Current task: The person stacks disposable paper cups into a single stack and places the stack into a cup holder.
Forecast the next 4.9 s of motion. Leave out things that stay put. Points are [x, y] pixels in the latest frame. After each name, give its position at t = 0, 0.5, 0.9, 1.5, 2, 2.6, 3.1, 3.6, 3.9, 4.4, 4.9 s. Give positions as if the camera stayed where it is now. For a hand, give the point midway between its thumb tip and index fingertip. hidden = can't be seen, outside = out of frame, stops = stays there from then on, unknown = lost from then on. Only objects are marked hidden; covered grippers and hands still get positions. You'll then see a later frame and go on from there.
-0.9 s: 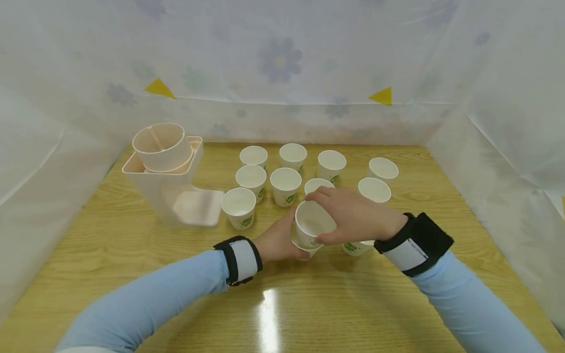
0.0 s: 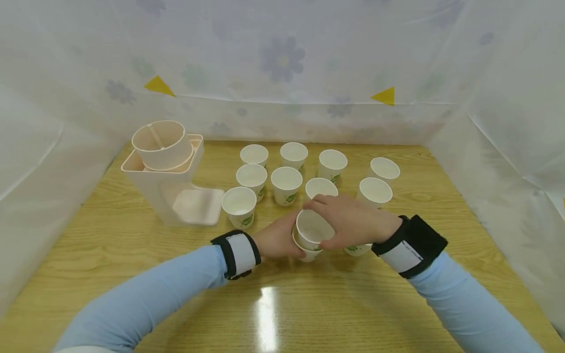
white paper cup with green logo: [357, 249] [357, 249] [357, 249] [357, 249] [357, 249] [358, 235] [359, 224] [352, 206] [341, 208] [331, 220] [327, 225]
left hand: [312, 234] [311, 234] [311, 235] [312, 234] [311, 237] [310, 237] [316, 237] [318, 235] [320, 234] [321, 234] [325, 233]
right hand: [314, 226] [312, 231] [312, 233] [311, 233] [325, 225] [357, 232] [359, 219] [352, 202] [342, 206] [329, 216] [327, 221]

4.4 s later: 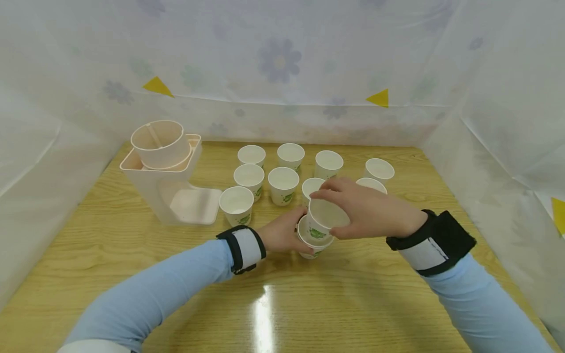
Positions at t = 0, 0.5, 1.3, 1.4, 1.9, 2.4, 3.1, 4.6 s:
white paper cup with green logo: [326, 218] [323, 223] [320, 226] [319, 227] [319, 230] stops
right hand: [324, 215] [323, 220] [319, 225] [319, 226] [318, 230] [316, 230] [314, 234] [318, 190]

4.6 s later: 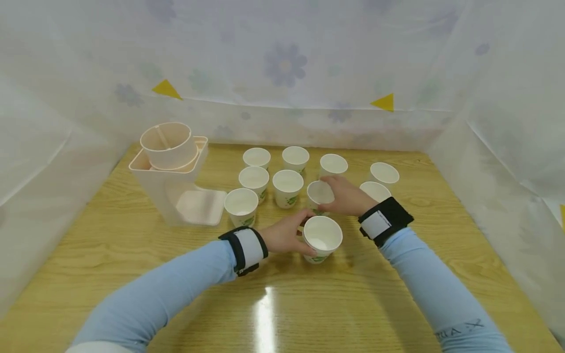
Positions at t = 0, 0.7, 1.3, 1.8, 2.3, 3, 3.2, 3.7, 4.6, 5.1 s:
white paper cup with green logo: [317, 257] [319, 253] [317, 248] [317, 245] [316, 244] [315, 245] [315, 245] [316, 245] [317, 245] hidden
white paper cup with green logo: [320, 197] [344, 183] [341, 195] [332, 204] [328, 212] [325, 217] [323, 219] [322, 220] [322, 221] hidden
white paper cup with green logo: [375, 191] [375, 191] [375, 191] [375, 191] [375, 191] [375, 191] [375, 191] [375, 191] [369, 202] [368, 202]
left hand: [321, 236] [324, 231] [322, 226] stops
right hand: [322, 193] [346, 175] [341, 190] [334, 199] [329, 208] [325, 215] [324, 217] [321, 221] [367, 187] [372, 195]

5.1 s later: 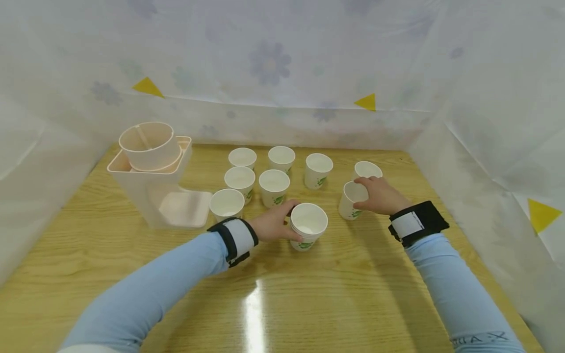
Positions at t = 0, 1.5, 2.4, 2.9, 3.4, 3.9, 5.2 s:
white paper cup with green logo: [353, 200] [320, 200] [311, 209] [308, 212] [305, 215] stops
right hand: [357, 194] [322, 195] [312, 205] [309, 210] [307, 215] [306, 219] [371, 169]

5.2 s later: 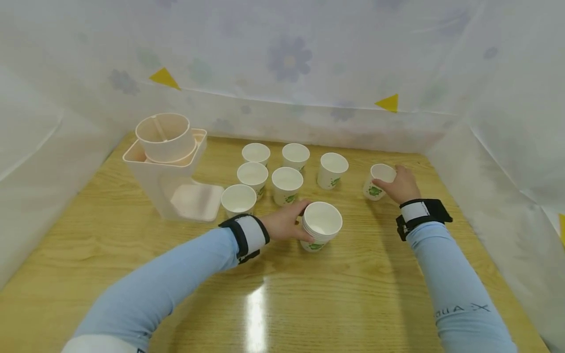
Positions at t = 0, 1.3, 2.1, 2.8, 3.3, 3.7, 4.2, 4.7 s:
white paper cup with green logo: [379, 182] [337, 199] [332, 207] [326, 213] [323, 217] stops
right hand: [387, 172] [339, 193] [333, 200] [326, 213] [323, 220] [323, 217] [337, 161] [335, 162]

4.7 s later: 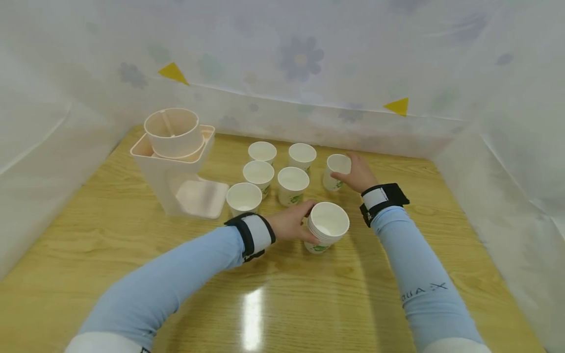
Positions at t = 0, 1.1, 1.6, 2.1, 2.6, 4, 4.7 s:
white paper cup with green logo: [336, 173] [352, 192] [338, 209] [334, 214] [330, 217] stops
left hand: [325, 223] [325, 223] [325, 222] [325, 222] [325, 223] [325, 223] [317, 215]
right hand: [342, 163] [350, 183] [337, 203] [334, 208] [332, 214] [334, 220] [328, 226]

